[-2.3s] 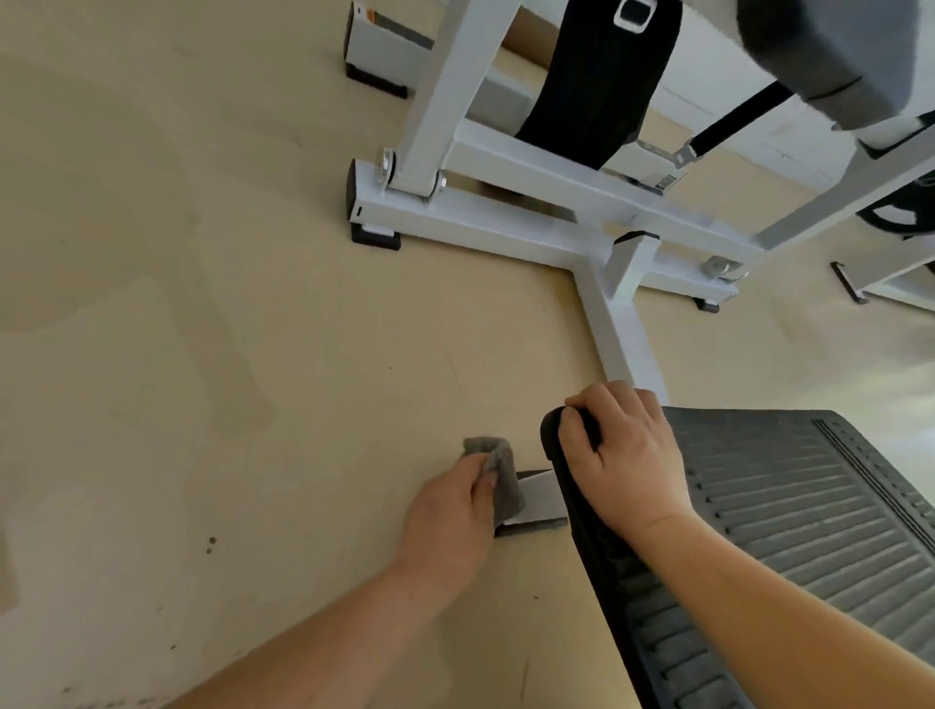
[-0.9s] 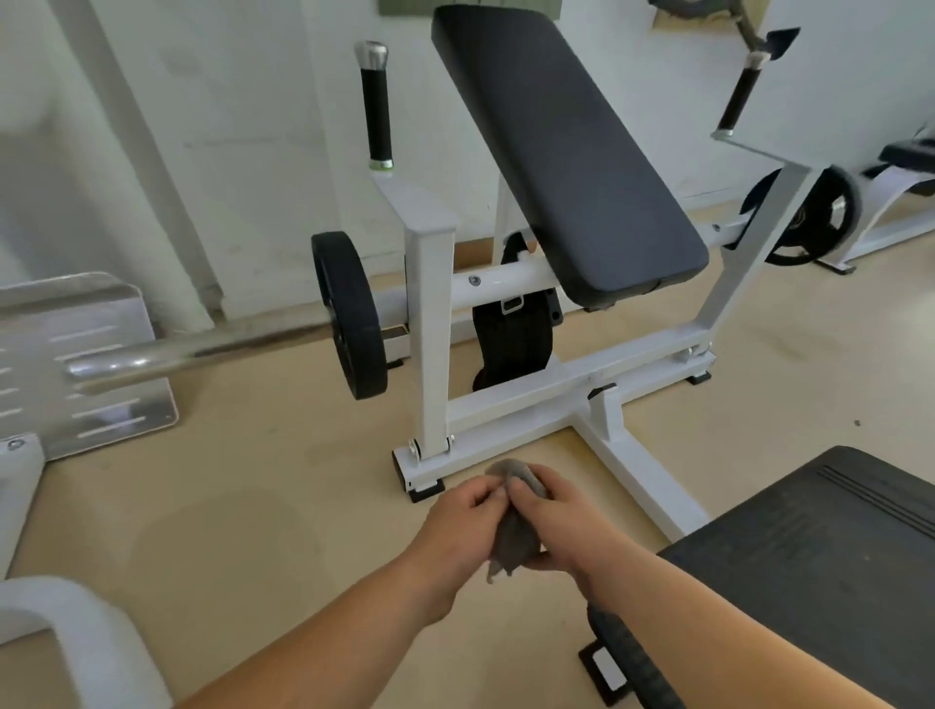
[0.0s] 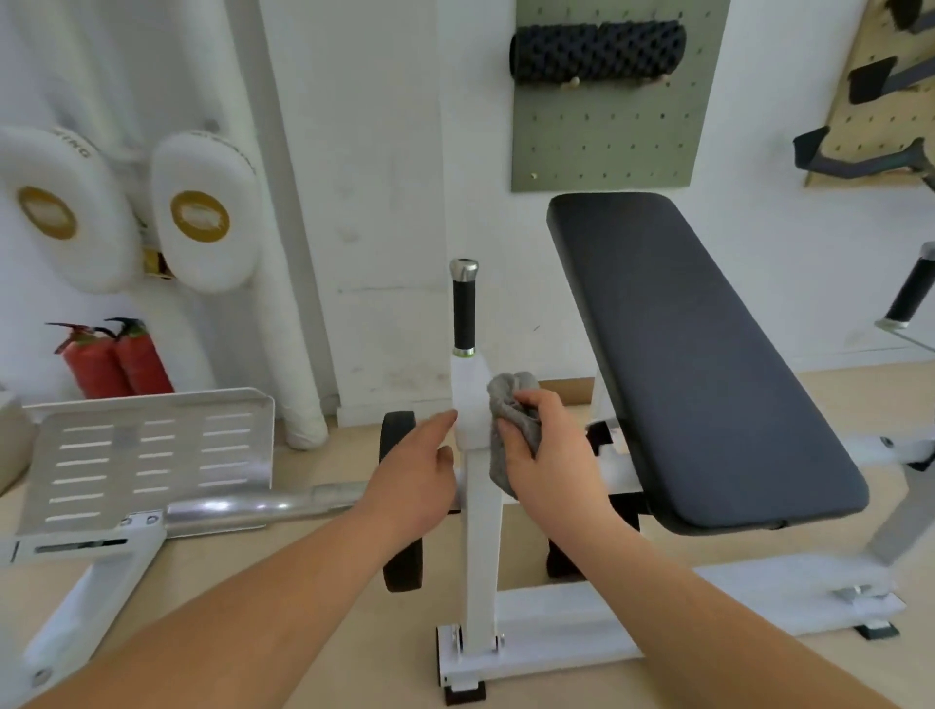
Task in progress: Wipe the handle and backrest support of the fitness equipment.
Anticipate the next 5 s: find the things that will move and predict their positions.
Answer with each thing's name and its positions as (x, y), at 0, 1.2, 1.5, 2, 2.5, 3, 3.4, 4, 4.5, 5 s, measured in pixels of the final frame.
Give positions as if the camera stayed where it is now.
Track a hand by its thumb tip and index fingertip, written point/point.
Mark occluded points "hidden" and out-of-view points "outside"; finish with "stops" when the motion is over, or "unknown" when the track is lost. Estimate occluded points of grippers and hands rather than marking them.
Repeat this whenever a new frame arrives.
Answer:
grey cleaning cloth: (510, 424) (454, 385) (467, 396) (472, 398) (475, 394) (458, 396) (494, 406) (520, 501) (570, 477) (571, 477)
left hand: (446, 447)/(454, 411) (413, 424)/(405, 395) (414, 428)/(403, 398) (416, 452)/(402, 413) (417, 453)/(397, 412) (415, 451)/(396, 413) (436, 441)/(422, 401) (496, 434)/(492, 409) stops
right hand: (502, 421)/(506, 400) (449, 381)/(454, 360) (447, 416)/(455, 384) (442, 425)/(451, 388) (443, 425)/(448, 388) (439, 399)/(446, 371) (482, 373)/(474, 375) (510, 474)/(517, 465) (571, 487)/(582, 451) (572, 476)/(581, 447)

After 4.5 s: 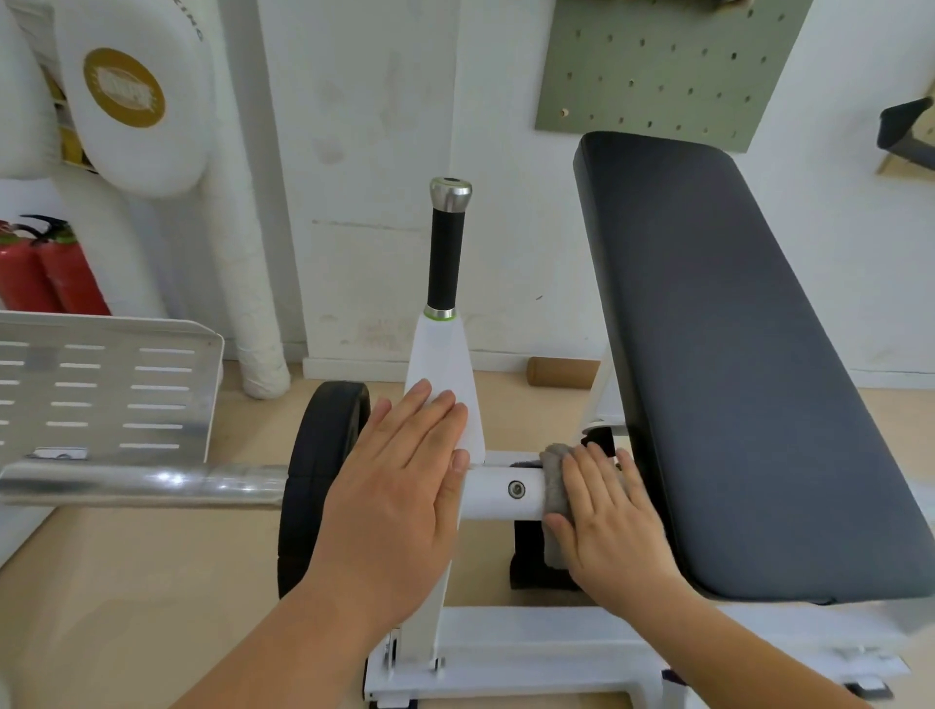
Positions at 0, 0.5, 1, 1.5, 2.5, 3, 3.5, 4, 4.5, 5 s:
grey cleaning cloth: (555, 497) (557, 498) (517, 496) (481, 505) (412, 365) (406, 407) (419, 454) (513, 499) (494, 521) (508, 488)
left hand: (455, 451)/(459, 407) (456, 452)/(456, 410) (455, 450)/(455, 409) (455, 452)/(460, 411) (340, 429)/(341, 372) (336, 443)/(330, 378) (353, 475)/(354, 403) (453, 483)/(467, 417) stops
right hand: (554, 512)/(575, 464) (557, 498)/(574, 458) (515, 510)/(531, 456) (469, 496)/(484, 460) (405, 342)/(420, 332) (385, 390)/(400, 373) (413, 501)/(416, 428) (517, 492)/(525, 441) (495, 457)/(500, 468) (489, 515)/(499, 469)

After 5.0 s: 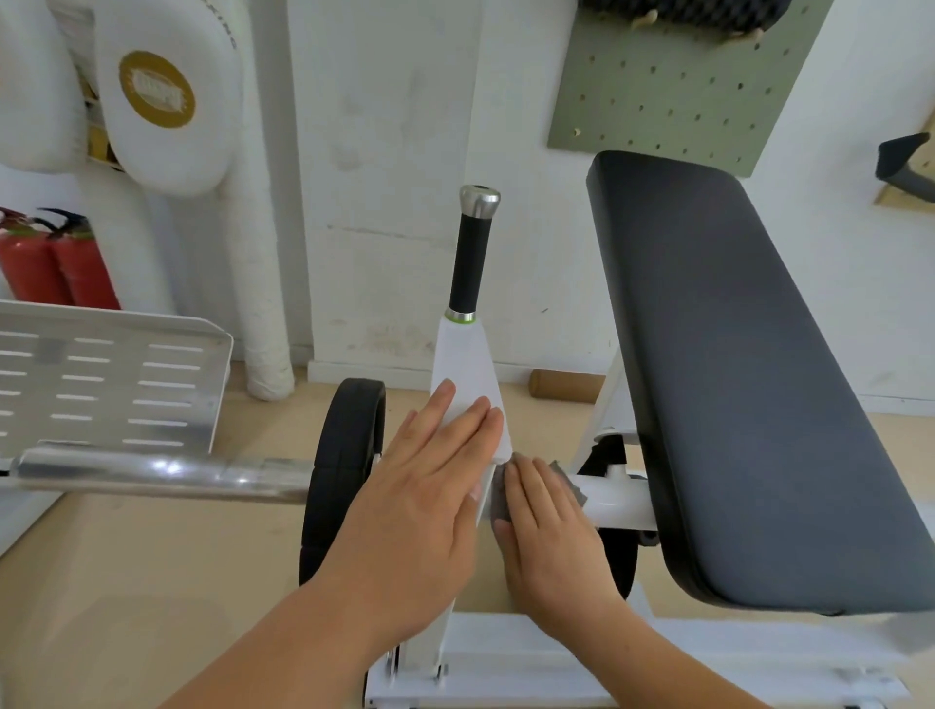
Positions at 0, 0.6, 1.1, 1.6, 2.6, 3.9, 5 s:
grey cleaning cloth: (523, 490) (497, 490) (523, 494) (549, 498) (459, 501) (476, 473) (426, 586)
left hand: (474, 475)/(495, 410) (477, 473)/(499, 414) (484, 475)/(499, 414) (473, 479)/(481, 407) (370, 481)/(356, 397) (348, 511)/(333, 423) (414, 536)/(427, 537)
right hand: (504, 515)/(514, 471) (497, 502)/(494, 473) (525, 482)/(515, 463) (558, 487)/(552, 451) (419, 585)/(450, 512) (415, 534)/(415, 464) (423, 579)/(442, 513)

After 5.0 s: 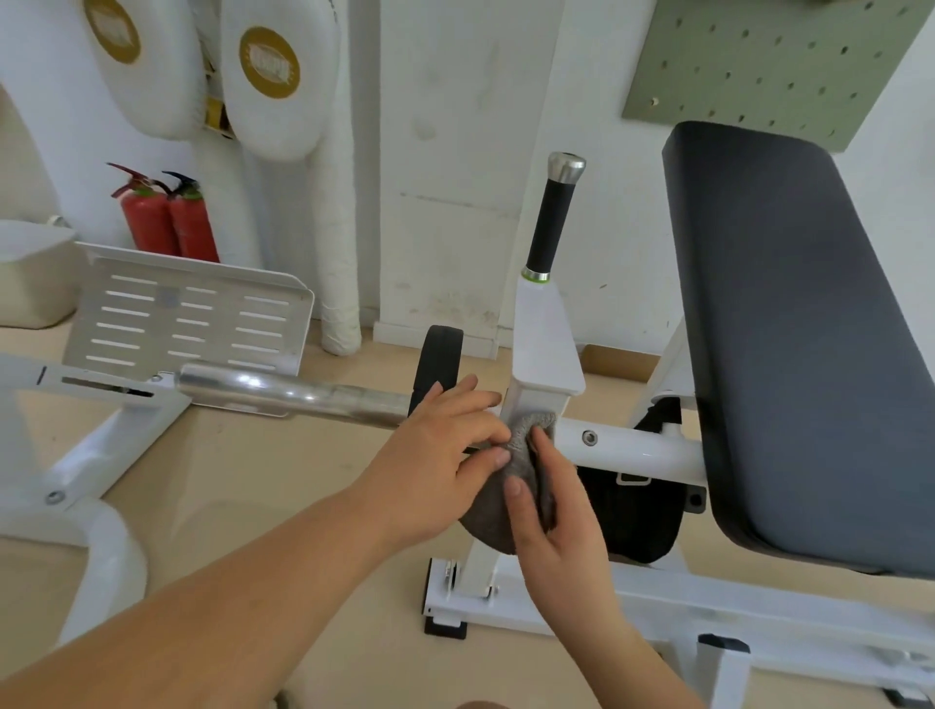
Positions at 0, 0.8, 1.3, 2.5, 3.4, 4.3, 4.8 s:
grey cleaning cloth: (508, 485) (516, 432) (515, 437) (531, 443) (472, 502) (465, 529) (467, 529)
left hand: (500, 445)/(511, 448) (449, 437)/(450, 371) (435, 433)/(438, 384) (460, 409)/(479, 406) (460, 427)/(464, 359) (445, 428)/(438, 348) (447, 426)/(440, 348)
right hand: (506, 480)/(523, 432) (496, 465)/(537, 416) (484, 464)/(541, 415) (492, 444)/(546, 403) (478, 494)/(550, 493) (460, 522)/(525, 517) (464, 520)/(517, 512)

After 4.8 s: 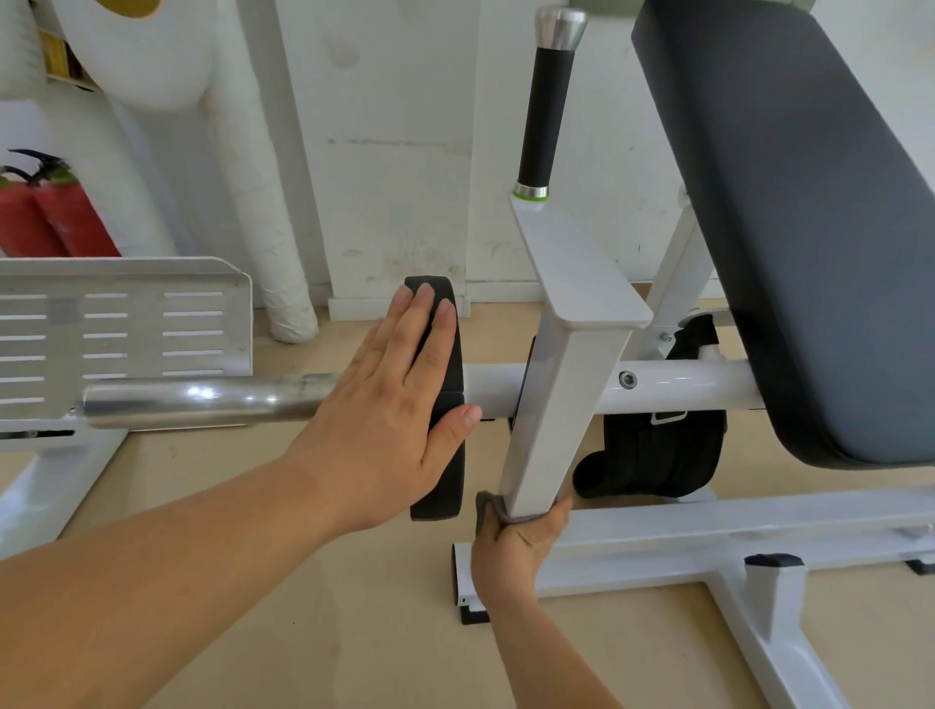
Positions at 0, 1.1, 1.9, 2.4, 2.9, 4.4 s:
grey cleaning cloth: (497, 510) (512, 485) (595, 525) (595, 525) (653, 529) (705, 523)
left hand: (474, 402)/(440, 300) (474, 405)/(443, 301) (548, 612)/(551, 592) (538, 604)/(536, 575) (582, 589)/(577, 565) (579, 576)/(571, 541)
right hand: (491, 502)/(549, 480) (506, 481)/(572, 439) (564, 553)/(563, 504) (547, 551)/(570, 493) (632, 535)/(638, 489) (685, 535)/(691, 500)

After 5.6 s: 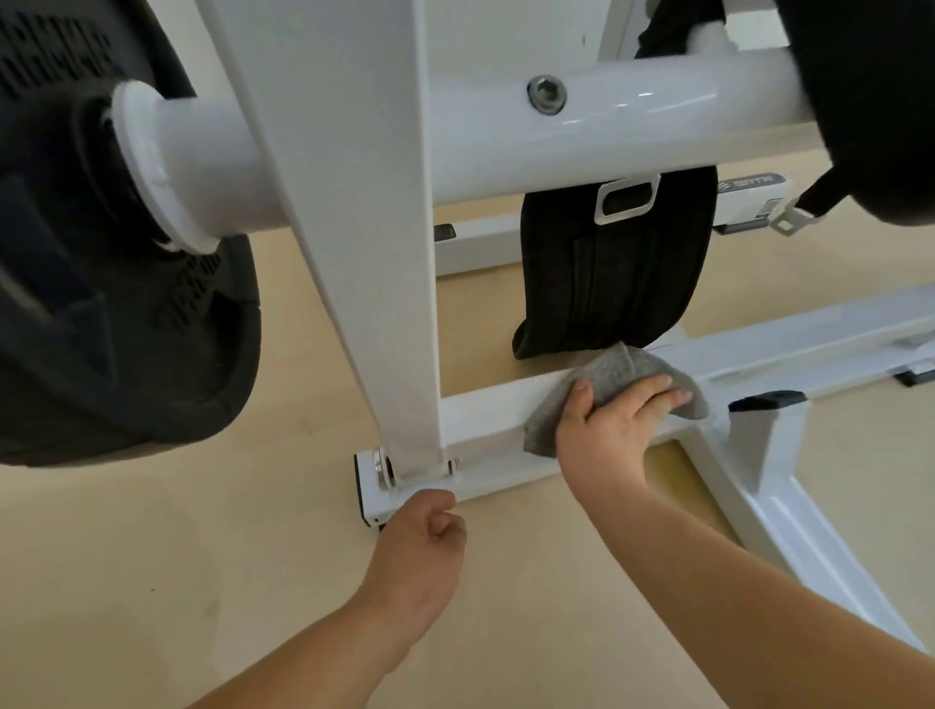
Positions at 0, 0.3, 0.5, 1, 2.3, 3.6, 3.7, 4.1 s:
grey cleaning cloth: (608, 389) (465, 444) (586, 392) (551, 410) (519, 482) (662, 459) (651, 466) (628, 449)
left hand: (455, 522)/(461, 499) (425, 546)/(458, 539) (406, 559)/(430, 535) (431, 548)/(454, 519) (434, 565)/(449, 544) (515, 526)/(529, 512) (518, 531)/(533, 516) (475, 541)/(498, 521)
right hand: (581, 380)/(665, 378) (464, 422)/(539, 433) (565, 381)/(643, 402) (519, 409)/(600, 396) (501, 506)/(505, 447) (597, 459)/(656, 431) (589, 454)/(643, 434) (575, 433)/(619, 417)

